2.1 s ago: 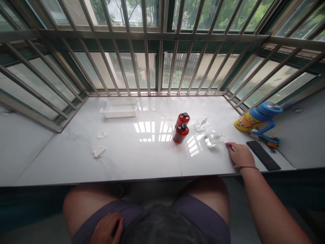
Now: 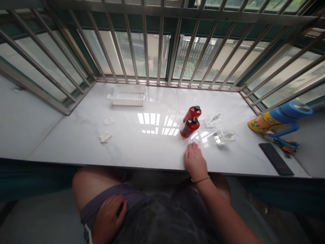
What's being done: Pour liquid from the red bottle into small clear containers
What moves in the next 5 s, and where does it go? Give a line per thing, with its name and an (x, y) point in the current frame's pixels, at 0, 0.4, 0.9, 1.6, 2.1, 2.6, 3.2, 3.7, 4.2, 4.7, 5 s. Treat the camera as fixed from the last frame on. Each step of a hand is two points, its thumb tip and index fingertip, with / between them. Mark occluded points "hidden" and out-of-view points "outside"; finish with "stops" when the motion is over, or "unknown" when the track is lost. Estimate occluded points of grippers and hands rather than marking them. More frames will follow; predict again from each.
red bottle: (192, 113) (192, 113) (192, 113) (192, 113) (192, 113) (190, 113) (155, 127) (151, 141) stops
small clear square container: (210, 122) (210, 122) (210, 122) (210, 122) (210, 122) (210, 122) (210, 122) (210, 122) (209, 124) (184, 150) (176, 145)
crumpled white tissue: (194, 143) (134, 150) (131, 147) (233, 157) (255, 138) (254, 150) stops
white pump top: (216, 117) (216, 117) (216, 117) (216, 117) (216, 117) (216, 117) (216, 117) (216, 117) (214, 117) (187, 143) (178, 142)
left hand: (126, 203)/(126, 203) (124, 203)/(125, 204) (125, 202)/(125, 201) (129, 199)/(129, 200) (133, 199)/(133, 200) (133, 196)/(133, 198) stops
right hand: (186, 152)/(187, 143) (135, 164)/(132, 154) (130, 162)/(129, 151) (228, 163)/(226, 155) (250, 135)/(251, 132) (192, 107)/(196, 107) (163, 124)/(158, 123) (168, 127)/(164, 124) (215, 117)/(215, 117) (192, 146)/(187, 145) (187, 133)/(184, 130)

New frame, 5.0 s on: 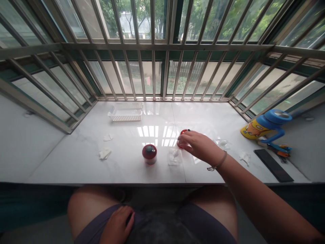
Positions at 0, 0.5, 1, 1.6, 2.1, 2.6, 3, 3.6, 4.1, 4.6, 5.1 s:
red bottle: (183, 138) (192, 126) stops
small clear square container: (174, 157) (174, 157) (174, 157) (174, 157) (171, 176) stops
small clear square container: (221, 144) (218, 146) (216, 147) (206, 133) stops
white pump top: (175, 155) (175, 155) (175, 155) (175, 155) (174, 174) (174, 170) stops
left hand: (133, 215)/(134, 217) (133, 214)/(134, 217) (136, 213)/(136, 218) (154, 202)/(154, 206) (169, 183)/(169, 163) (173, 179)/(174, 160) (174, 180)/(176, 168) (172, 181)/(177, 168) (178, 181)/(173, 169) (175, 180)/(172, 163) (175, 180)/(171, 169)
right hand: (182, 145)/(179, 142) (194, 131)/(192, 119) (214, 155)/(219, 146) (179, 159)/(179, 145) (168, 177)/(167, 171) (172, 175)/(174, 166) (175, 176)/(178, 165) (170, 176)/(176, 164) (175, 175)/(177, 168) (170, 175)/(175, 160) (175, 180)/(172, 164)

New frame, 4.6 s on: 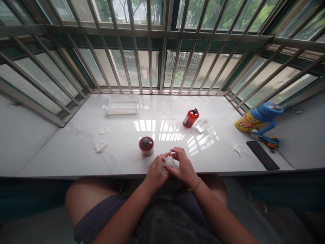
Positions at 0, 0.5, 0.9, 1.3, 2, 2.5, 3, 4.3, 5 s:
crumpled white tissue: (238, 148) (238, 148) (238, 148) (238, 148) (238, 148) (238, 148) (238, 148) (237, 148) (212, 131)
white pump top: (171, 161) (172, 162) (172, 162) (173, 162) (173, 162) (176, 161) (178, 161) hidden hidden
left hand: (171, 170)/(168, 155) (170, 170)/(167, 160) (170, 170)/(173, 158) (174, 172)/(169, 154) (172, 172)/(167, 156) (174, 172)/(168, 155) (174, 172)/(168, 157) (173, 172)/(166, 161) (173, 172)/(165, 162)
right hand: (166, 165)/(171, 151) (171, 170)/(168, 155) (167, 166)/(172, 149) (175, 167)/(174, 152) (168, 166)/(168, 156) (174, 166)/(173, 158) (175, 166)/(176, 158) (239, 155)/(243, 154) (214, 138)/(217, 137)

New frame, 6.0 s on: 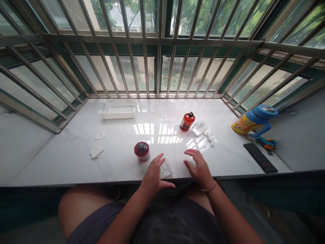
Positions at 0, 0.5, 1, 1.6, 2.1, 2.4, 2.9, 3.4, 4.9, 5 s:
red bottle: (142, 151) (143, 152) (144, 152) (144, 153) (144, 152) (144, 152) (144, 152) (147, 155) (152, 158) (152, 157)
small clear square container: (166, 169) (165, 161) (165, 156) (165, 157) (165, 157) (165, 156) (165, 156) (166, 150) stops
black bottle cap: (141, 147) (141, 146) (142, 149) (141, 147) (141, 146) (141, 146) (141, 146) (145, 150) (198, 149) (200, 149)
left hand: (174, 187)/(165, 160) (150, 146)/(144, 137) (151, 148)/(147, 148) (146, 145)/(147, 145) (149, 147)/(141, 141) (150, 148)/(139, 143) (151, 148)/(143, 145) (155, 152)/(150, 146) (161, 160)/(153, 149) (162, 160)/(153, 149)
right hand: (186, 160)/(185, 153) (161, 167)/(165, 151) (161, 161)/(165, 147) (161, 160)/(165, 148) (161, 160)/(164, 148) (161, 161)/(164, 148) (161, 161)/(164, 148) (162, 155)/(165, 143) (197, 151)/(197, 150) (199, 152)/(199, 150)

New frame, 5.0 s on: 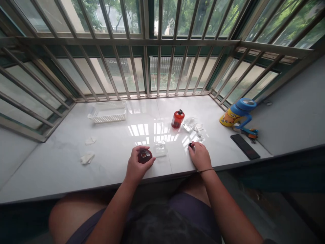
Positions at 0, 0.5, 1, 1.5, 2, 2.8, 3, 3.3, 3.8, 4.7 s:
black smartphone: (245, 146) (245, 146) (245, 146) (244, 144) (240, 143) (240, 142) (241, 140) (238, 138) (237, 139) (240, 146)
right hand: (190, 147)/(190, 145) (190, 153)/(189, 154) (202, 190)/(203, 182) (245, 151)/(250, 148) (240, 152)/(250, 145) (238, 151)/(249, 146) (238, 149)/(248, 145) (235, 147)/(246, 143) (233, 148)/(247, 144) (175, 167)/(171, 157)

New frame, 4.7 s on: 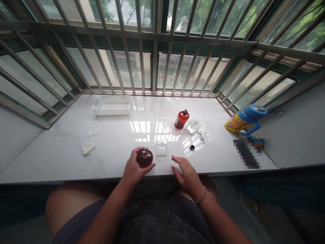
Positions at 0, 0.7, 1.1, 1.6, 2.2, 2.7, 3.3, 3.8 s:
red bottle: (145, 158) (176, 168) (188, 165) (176, 159) (171, 154) stops
small clear square container: (161, 148) (161, 148) (160, 149) (156, 160) (155, 161) (155, 161) (153, 162) (152, 163)
left hand: (154, 164)/(144, 149) (163, 155)/(157, 141) (163, 155)/(159, 142) (158, 167)/(155, 153) (159, 168)/(155, 152) (159, 169)/(153, 153) (157, 171)/(153, 150) (159, 172)/(153, 152)
right hand: (175, 168)/(171, 157) (166, 174)/(178, 157) (179, 169)/(191, 156) (177, 164)/(177, 150) (176, 157)/(169, 146) stops

